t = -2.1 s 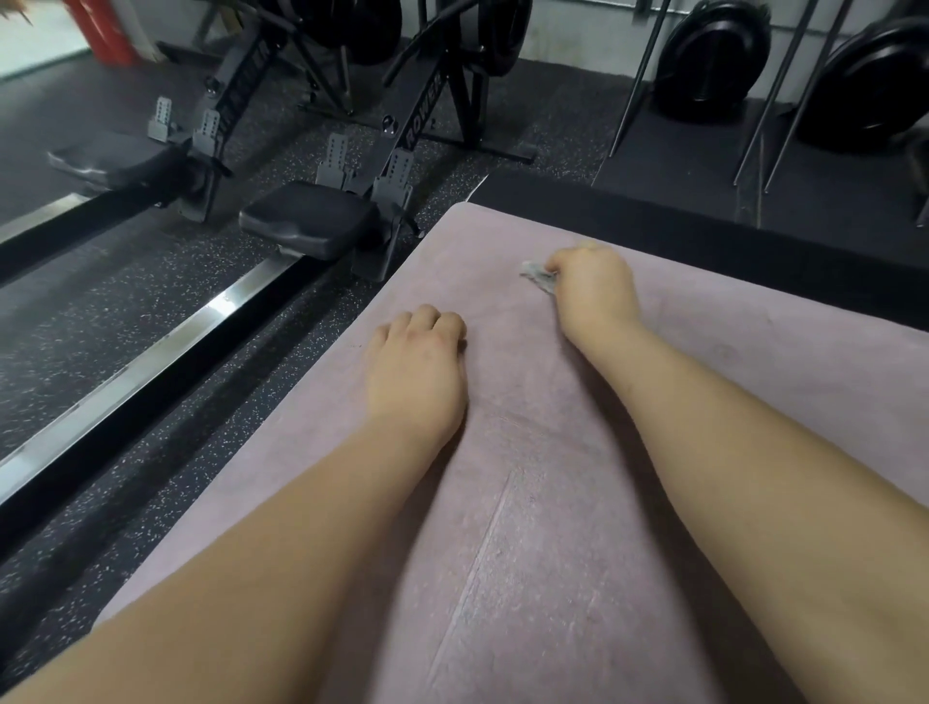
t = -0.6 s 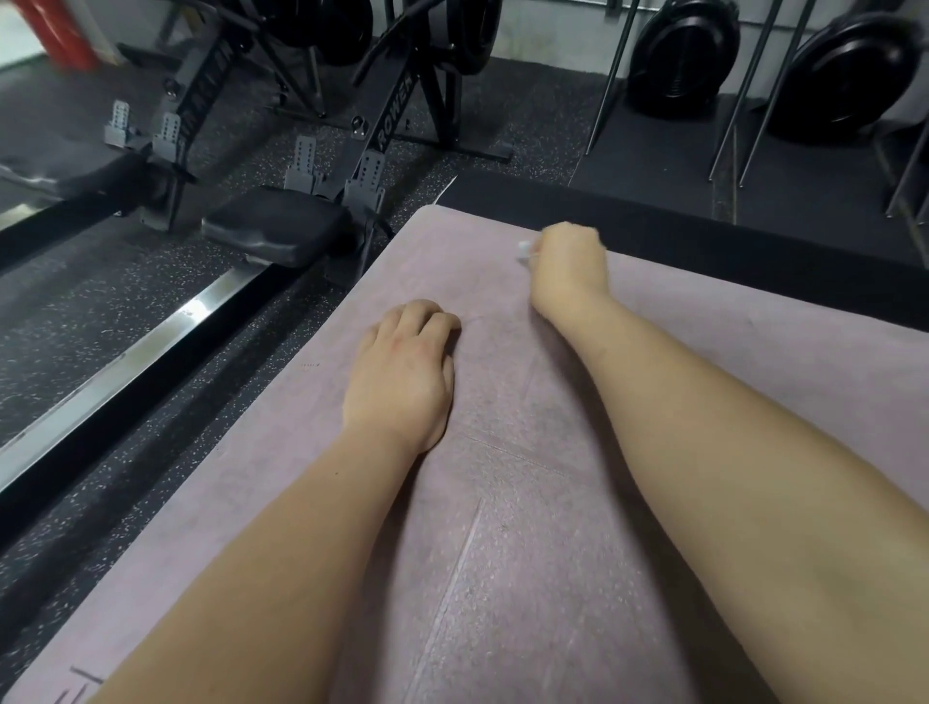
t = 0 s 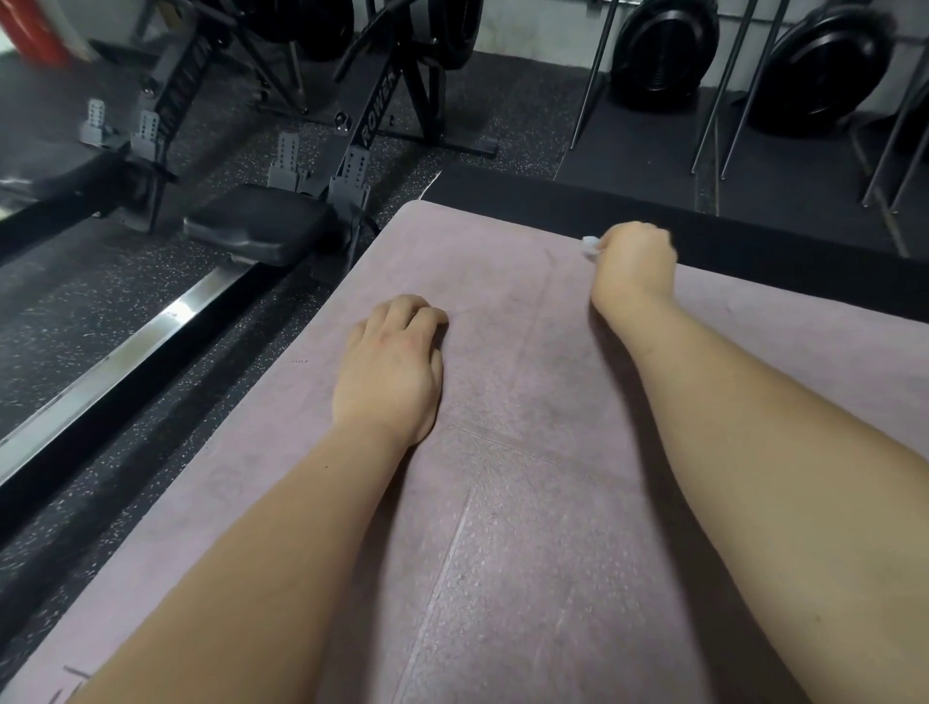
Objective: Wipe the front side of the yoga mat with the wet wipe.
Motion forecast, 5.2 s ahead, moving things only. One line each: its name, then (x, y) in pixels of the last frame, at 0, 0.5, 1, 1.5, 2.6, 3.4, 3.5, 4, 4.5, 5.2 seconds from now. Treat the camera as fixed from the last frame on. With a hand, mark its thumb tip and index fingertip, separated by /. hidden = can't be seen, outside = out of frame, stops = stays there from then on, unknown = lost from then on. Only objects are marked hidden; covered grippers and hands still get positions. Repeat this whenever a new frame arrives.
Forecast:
crumpled gray wet wipe: (591, 248) (541, 269) (457, 310) (589, 286) (456, 342) (583, 311) (519, 330) (620, 332) (435, 390) (533, 374)
left hand: (422, 349)/(435, 326) (423, 349)/(435, 328) (424, 349)/(436, 326) (424, 351)/(438, 327) (425, 352)/(437, 337) (424, 349)/(439, 334) (425, 349)/(440, 336) (430, 350)/(445, 351) (416, 402)/(436, 368) (402, 438)/(423, 393)
right hand: (616, 259)/(613, 256) (567, 277)/(560, 277) (465, 325)/(455, 320) (609, 294)/(606, 294) (466, 353)/(462, 347) (594, 313)/(601, 323) (521, 334)/(530, 343) (640, 340)/(644, 340) (445, 407)/(442, 392) (554, 393)/(547, 388)

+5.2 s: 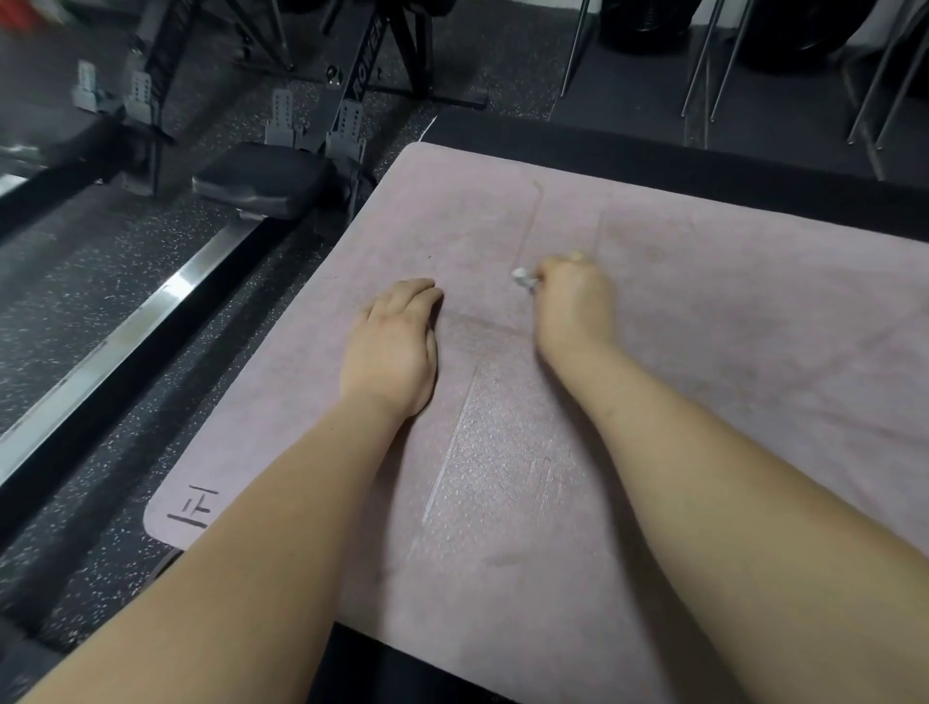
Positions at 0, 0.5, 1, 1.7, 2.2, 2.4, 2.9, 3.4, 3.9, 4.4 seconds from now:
crumpled gray wet wipe: (524, 277) (579, 278) (446, 325) (505, 318) (614, 311) (575, 322) (559, 339) (434, 401) (592, 349) (502, 395)
left hand: (421, 330)/(435, 297) (417, 332)/(433, 296) (423, 322)/(433, 296) (424, 351)/(414, 316) (418, 355)/(418, 327) stops
right hand: (542, 291)/(537, 289) (592, 287)/(596, 282) (462, 330)/(465, 327) (516, 330)/(510, 331) (639, 321)/(633, 309) (597, 335)/(588, 327) (585, 348)/(569, 338) (444, 423)/(444, 410) (616, 365)/(611, 354) (522, 419)/(526, 407)

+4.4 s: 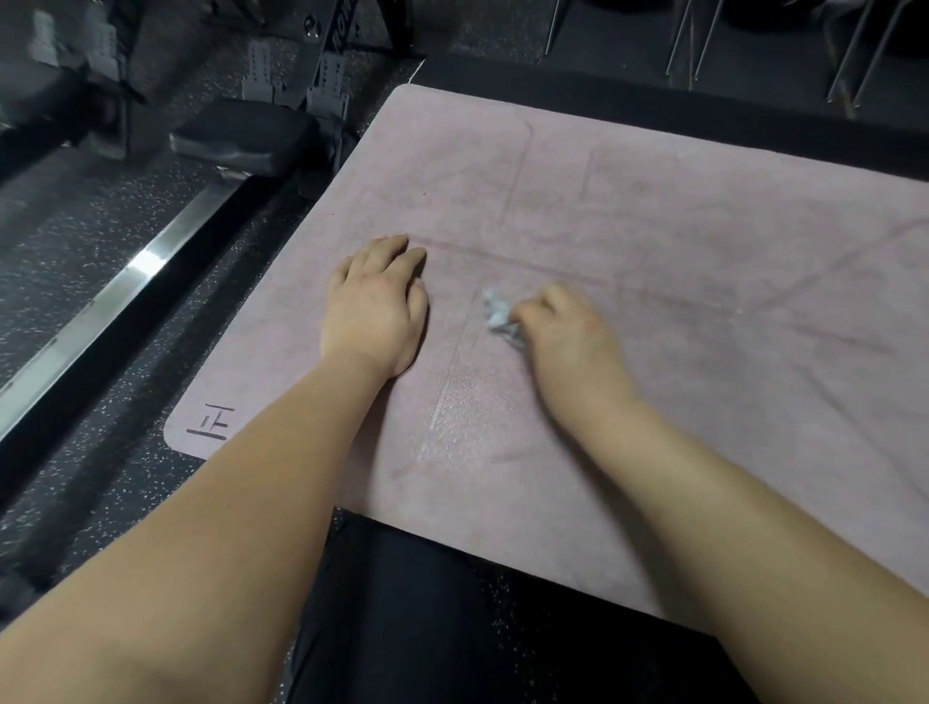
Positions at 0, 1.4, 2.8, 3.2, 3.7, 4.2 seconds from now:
crumpled gray wet wipe: (501, 316) (460, 341) (565, 358) (389, 453) (586, 344) (474, 434)
left hand: (412, 282)/(416, 259) (412, 327)/(414, 297) stops
right hand: (520, 337)/(524, 327) (454, 391)/(457, 393) (583, 355)/(582, 351) (409, 487)/(401, 469) (599, 361)/(598, 360) (492, 446)/(489, 435)

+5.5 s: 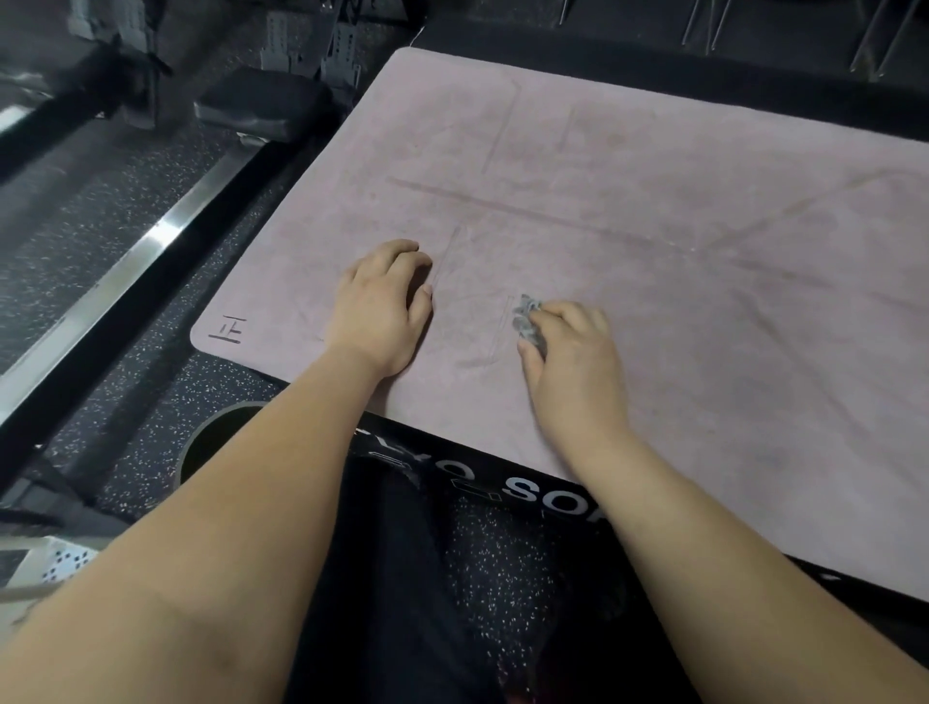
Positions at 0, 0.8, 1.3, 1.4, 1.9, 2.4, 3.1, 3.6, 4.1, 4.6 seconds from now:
crumpled gray wet wipe: (527, 321) (440, 390) (538, 310) (485, 349) (527, 346) (480, 422) (549, 349) (536, 422) (577, 373) (643, 352)
left hand: (422, 287)/(421, 266) (420, 288)/(421, 267) (421, 288)/(422, 268) (422, 288)/(422, 268) (457, 304)/(466, 281) (462, 307)/(467, 287) (461, 307)/(466, 286) (462, 308)/(467, 286) (509, 314)/(518, 289) (535, 314)/(535, 299)
right hand: (526, 341)/(533, 320) (439, 411)/(442, 394) (542, 318)/(537, 319) (485, 361)/(486, 360) (539, 352)/(534, 347) (491, 449)/(482, 429) (555, 358)/(553, 361) (548, 436)/(548, 424) (582, 394)/(582, 388) (647, 343)/(644, 346)

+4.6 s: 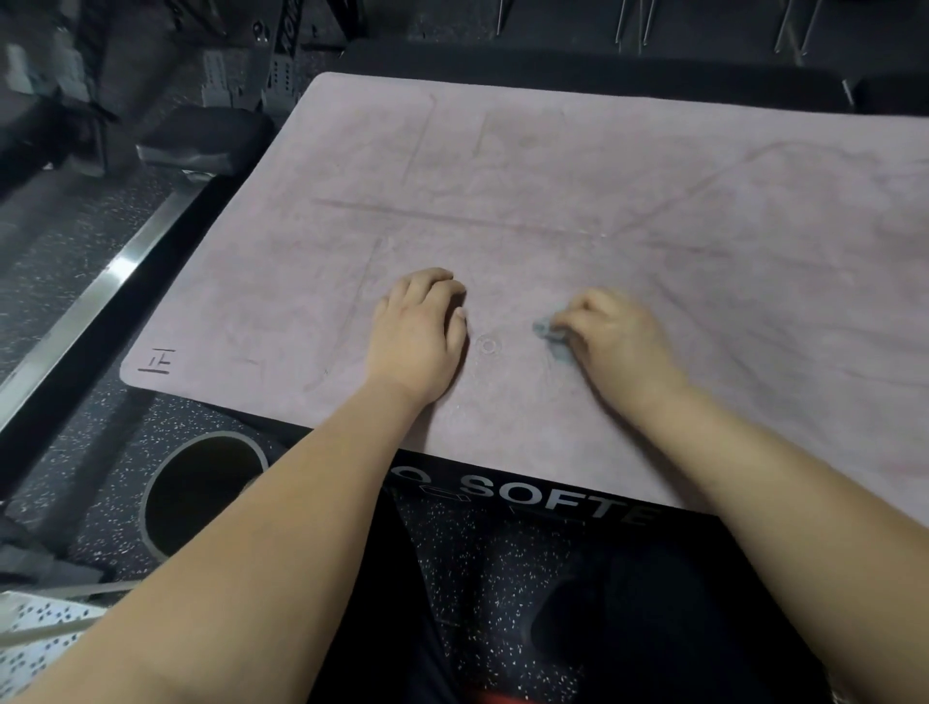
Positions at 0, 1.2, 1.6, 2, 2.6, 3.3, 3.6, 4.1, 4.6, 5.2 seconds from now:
crumpled gray wet wipe: (555, 337) (445, 279) (576, 216) (439, 248) (418, 231) (452, 209) (498, 197) (499, 180) (582, 170) (534, 152)
left hand: (454, 312)/(456, 298) (403, 265)/(414, 247) (405, 262)/(414, 246) (403, 260)/(411, 240) (403, 260)/(410, 242) (404, 262)/(410, 243) (408, 251)/(410, 239) (426, 205)/(429, 188) (432, 207)/(433, 195) (432, 208)/(434, 199)
right hand: (555, 328)/(557, 331) (453, 286)/(450, 284) (585, 223)/(585, 221) (448, 261)/(445, 255) (432, 242)/(425, 235) (458, 216)/(457, 213) (510, 203)/(507, 202) (501, 183)/(502, 180) (599, 164)/(593, 164) (547, 155)/(540, 156)

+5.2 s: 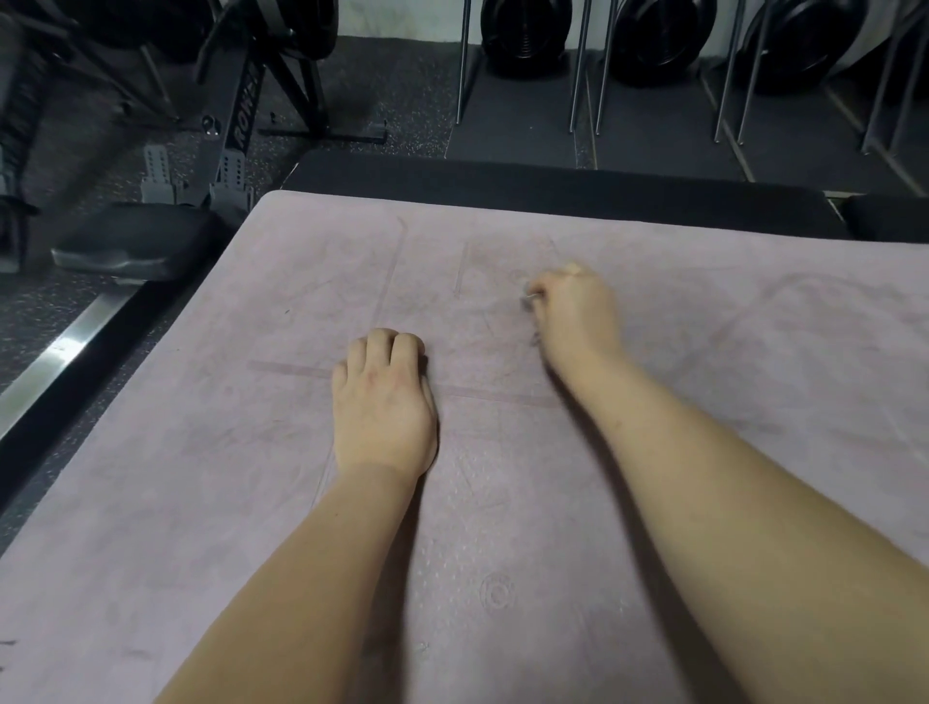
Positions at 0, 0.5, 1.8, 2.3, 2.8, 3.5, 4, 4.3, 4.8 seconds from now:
crumpled gray wet wipe: (528, 296) (425, 319) (484, 254) (478, 261) (499, 237) (536, 228) (506, 231) (476, 232) (470, 224)
left hand: (409, 374)/(410, 361) (417, 357)/(414, 348) (455, 343)/(450, 334) stops
right hand: (545, 300)/(535, 299) (432, 322)/(425, 316) (493, 254)/(489, 255) (498, 248)/(488, 254) (518, 244)/(513, 235) (552, 234)/(547, 230) (514, 231)/(521, 225) (502, 235)/(495, 229) (498, 226)/(491, 218)

